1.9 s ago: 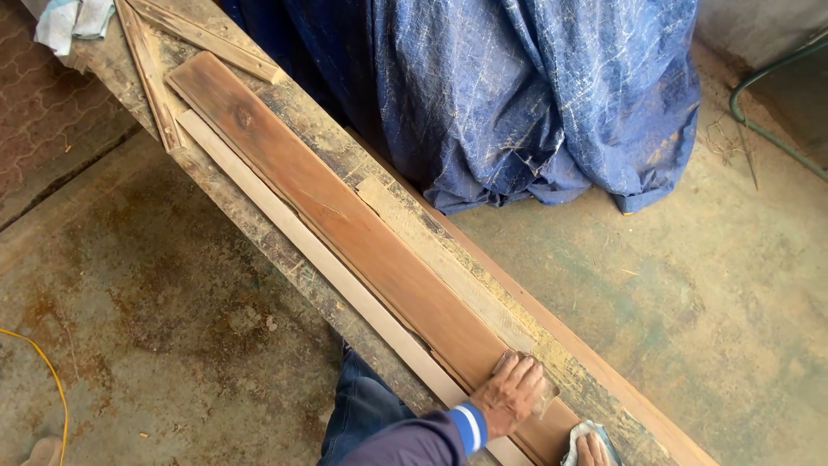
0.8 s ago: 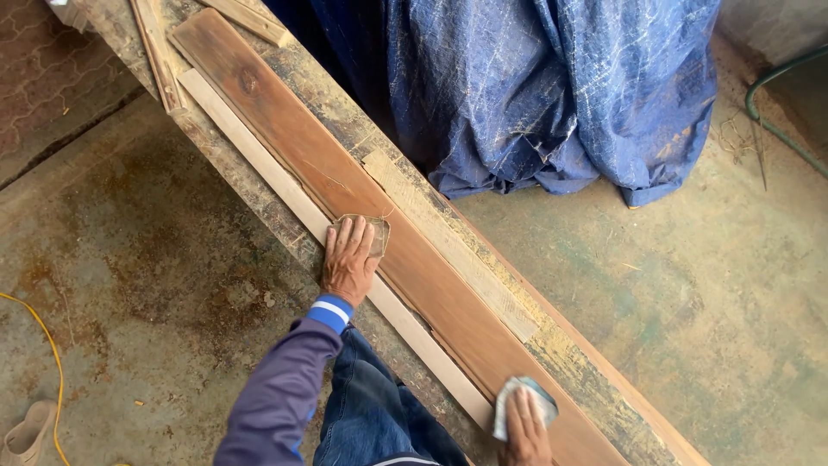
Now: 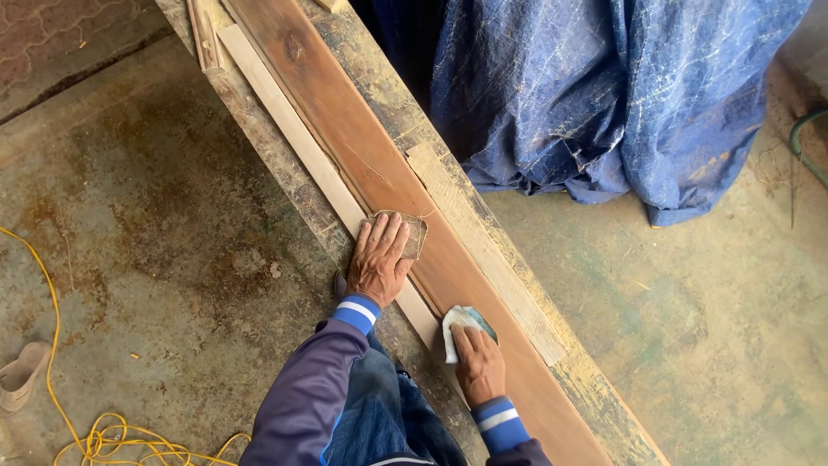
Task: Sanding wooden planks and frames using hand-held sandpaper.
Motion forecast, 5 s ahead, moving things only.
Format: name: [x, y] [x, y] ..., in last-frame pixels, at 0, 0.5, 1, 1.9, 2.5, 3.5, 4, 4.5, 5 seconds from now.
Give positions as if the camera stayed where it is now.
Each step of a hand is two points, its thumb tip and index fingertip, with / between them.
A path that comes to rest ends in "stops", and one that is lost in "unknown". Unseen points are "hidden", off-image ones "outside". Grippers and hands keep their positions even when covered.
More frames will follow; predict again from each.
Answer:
folded white and blue sandpaper: [467, 330] [458, 313] [465, 334] [492, 385] [503, 373] outside outside [472, 363] outside
frayed brown sandpaper pad: [401, 234] [397, 234] [395, 231] [394, 230] [396, 236] [492, 412] outside [440, 297] [437, 294]
left hand: [410, 259]/[405, 223] [407, 257]/[402, 221] [405, 258]/[398, 220] [404, 254]/[398, 218] [408, 259]/[404, 224] [486, 430]/[494, 427] outside [439, 318]/[452, 294] [431, 317]/[448, 292]
right hand: [463, 359]/[455, 326] [452, 335]/[444, 307] [462, 361]/[454, 326] [487, 406]/[480, 375] [498, 392]/[493, 363] outside outside [460, 373]/[467, 348] outside

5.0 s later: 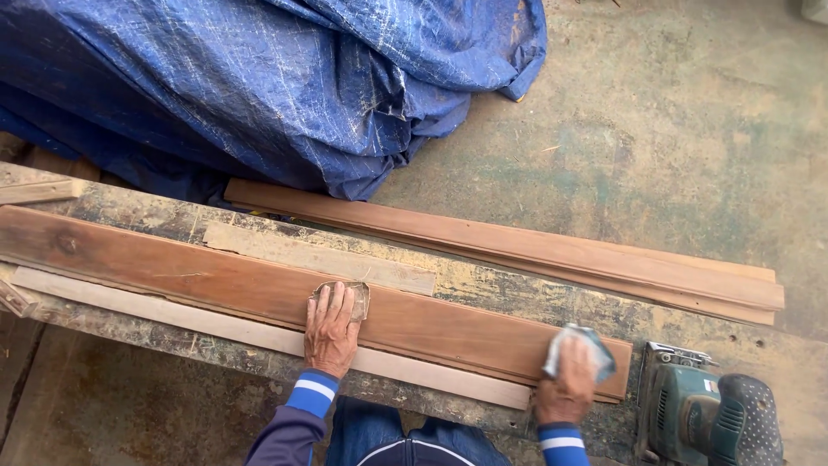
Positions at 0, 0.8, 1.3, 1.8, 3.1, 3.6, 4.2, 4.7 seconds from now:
folded white and blue sandpaper: [578, 352] [382, 340] [498, 352] [547, 350] [578, 381] [589, 393] [605, 452] [581, 459]
frayed brown sandpaper pad: [343, 300] [277, 296] [275, 291] [273, 291] [415, 338] [501, 341] [609, 361] [608, 352]
left hand: [356, 321]/[349, 291] [279, 313]/[286, 287] [272, 314]/[286, 283] [273, 312]/[283, 286] [403, 344]/[428, 333] [483, 351]/[516, 344] [580, 369]/[618, 366] [578, 358]/[621, 353]
right hand: [557, 360]/[564, 337] [371, 356]/[370, 327] [480, 353]/[493, 339] [398, 314]/[399, 290] [563, 401]/[566, 364] [569, 413]/[582, 380] [595, 458]/[614, 443] outside/[589, 452]

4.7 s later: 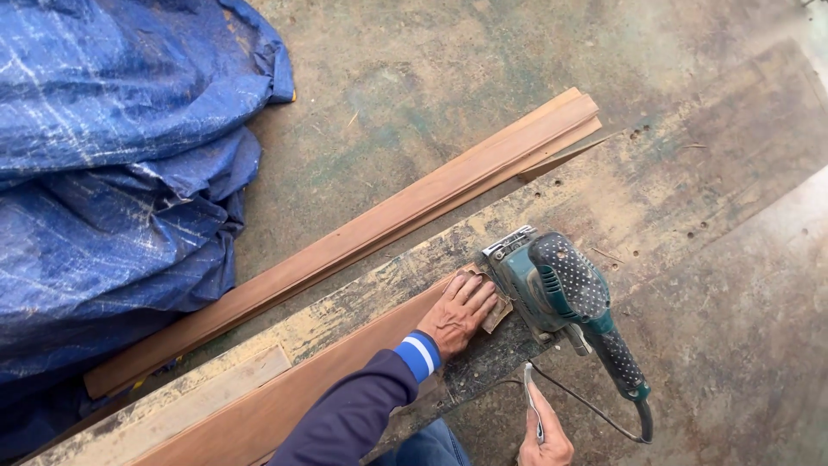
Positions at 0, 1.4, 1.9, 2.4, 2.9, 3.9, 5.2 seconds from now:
folded white and blue sandpaper: [532, 399] hidden outside outside outside outside outside
frayed brown sandpaper pad: [486, 300] outside outside outside outside outside outside
left hand: [470, 323]/[495, 293] outside outside outside outside outside outside

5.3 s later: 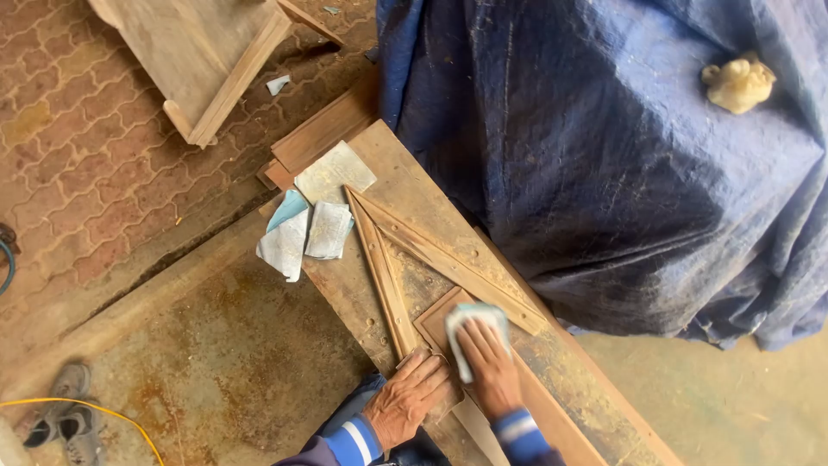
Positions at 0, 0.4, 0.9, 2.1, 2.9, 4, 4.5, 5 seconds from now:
folded white and blue sandpaper: [476, 335] [454, 308] [466, 298] [462, 329] [453, 357] [470, 367] [478, 373] [560, 462]
frayed brown sandpaper pad: [435, 379] [423, 375] [423, 380] [410, 374] [409, 376] [474, 313] stops
left hand: [430, 403]/[447, 380] [424, 405]/[439, 376] [416, 401]/[431, 378] [408, 398]/[423, 373] [406, 401]/[422, 378] [470, 320]/[459, 329] [471, 321]/[470, 326] [474, 319]/[468, 326]
right hand: [468, 364]/[461, 326] [448, 327]/[441, 296] [458, 312]/[453, 290] [451, 350]/[448, 319] [441, 375]/[439, 348] [456, 386]/[452, 362] [462, 389]/[460, 366] outside/[539, 444]

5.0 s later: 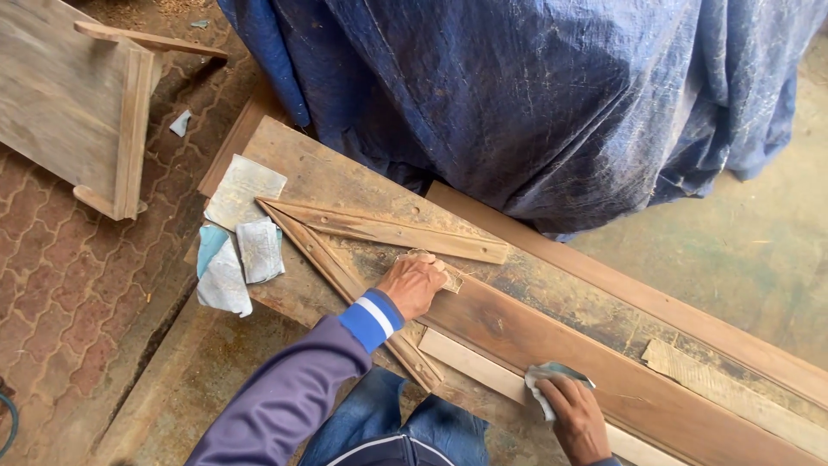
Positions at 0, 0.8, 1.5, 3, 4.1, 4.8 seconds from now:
folded white and blue sandpaper: [556, 386] [555, 382] [510, 355] [527, 314] [551, 371] [496, 353]
frayed brown sandpaper pad: [435, 272] [444, 275] [446, 276] [445, 275] [437, 292] [415, 297]
left hand: [432, 281]/[429, 289] [440, 284]/[440, 288] [446, 285]/[447, 286] [437, 295]/[459, 267] [441, 310]/[446, 280] [425, 310]/[418, 283]
right hand: [546, 399]/[532, 376] [547, 395]/[540, 376] [505, 374]/[498, 350] [516, 329]/[520, 310] [540, 388]/[540, 367] [497, 382]/[480, 360]

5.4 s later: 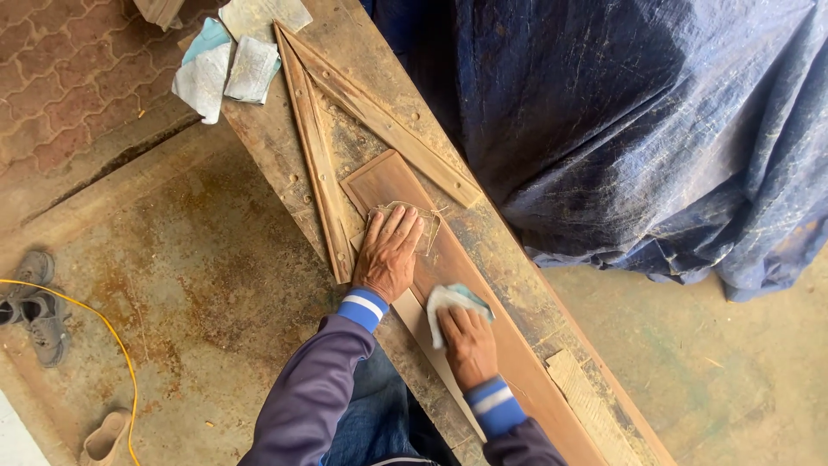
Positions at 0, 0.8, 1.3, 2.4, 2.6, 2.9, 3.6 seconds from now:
folded white and blue sandpaper: [457, 309] [493, 372] [497, 389] [505, 383] [503, 384] [465, 305] [503, 347]
right hand: [447, 332]/[440, 308] [480, 393]/[474, 365] [484, 403]/[480, 382] [494, 406]/[490, 380] [492, 404]/[487, 378] [451, 329]/[450, 302] [492, 365]/[498, 342]

